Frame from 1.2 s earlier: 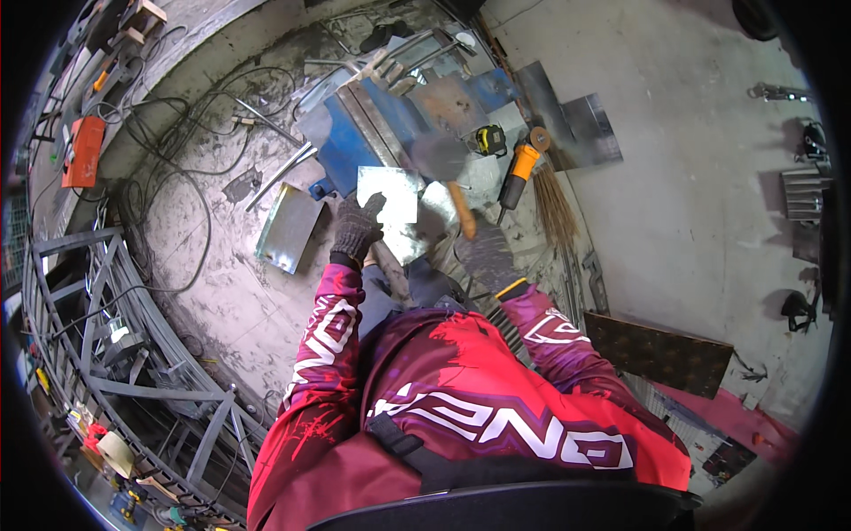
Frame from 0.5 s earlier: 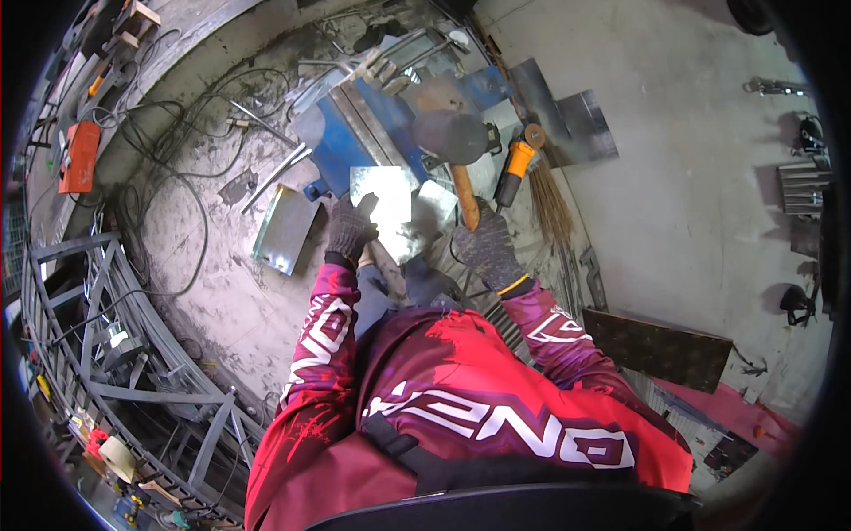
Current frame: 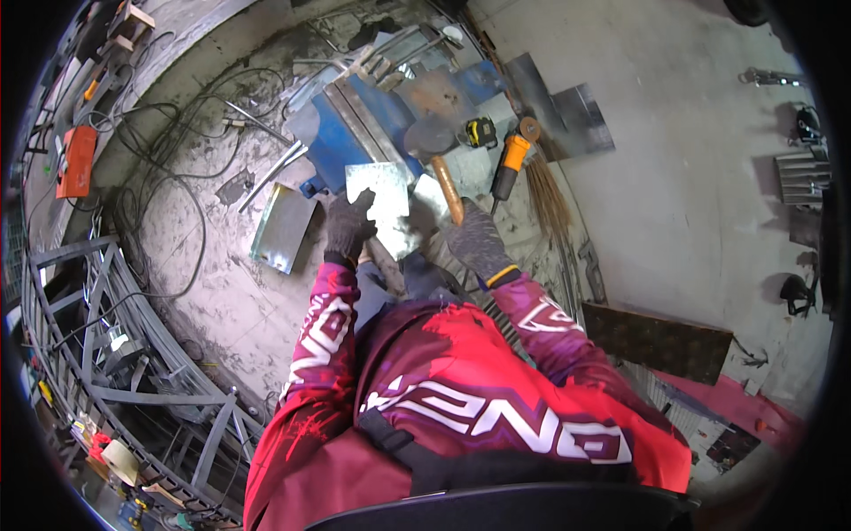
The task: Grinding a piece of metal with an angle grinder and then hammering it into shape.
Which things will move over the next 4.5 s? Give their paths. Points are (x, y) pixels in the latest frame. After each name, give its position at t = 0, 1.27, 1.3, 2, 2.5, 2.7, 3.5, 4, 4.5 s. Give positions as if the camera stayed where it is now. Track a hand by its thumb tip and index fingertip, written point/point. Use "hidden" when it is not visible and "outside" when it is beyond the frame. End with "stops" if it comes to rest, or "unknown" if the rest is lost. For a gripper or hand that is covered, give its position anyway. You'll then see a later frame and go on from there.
small square metal sheet: (378, 190) (397, 176) (396, 178) (367, 189) (355, 172) (364, 188) (389, 206) stops
rubber mallet with wooden handle: (436, 153) (475, 149) (472, 150) (458, 162) (444, 159) (422, 158) (409, 167) (432, 113) (434, 127)
left hand: (372, 221)/(370, 194) (376, 203)/(381, 180) (376, 204)/(381, 181) (351, 188)/(353, 195) (338, 165)/(342, 177) (346, 190)/(353, 200) (390, 231)/(377, 216) (398, 232)/(379, 215) (387, 233)/(380, 222)
right hand: (448, 226)/(458, 211) (483, 224)/(487, 211) (484, 226)/(487, 211) (485, 225)/(491, 207) (465, 227)/(466, 201) (450, 224)/(459, 212) (454, 221)/(459, 204) (461, 191)/(467, 168) (456, 199)/(462, 182)

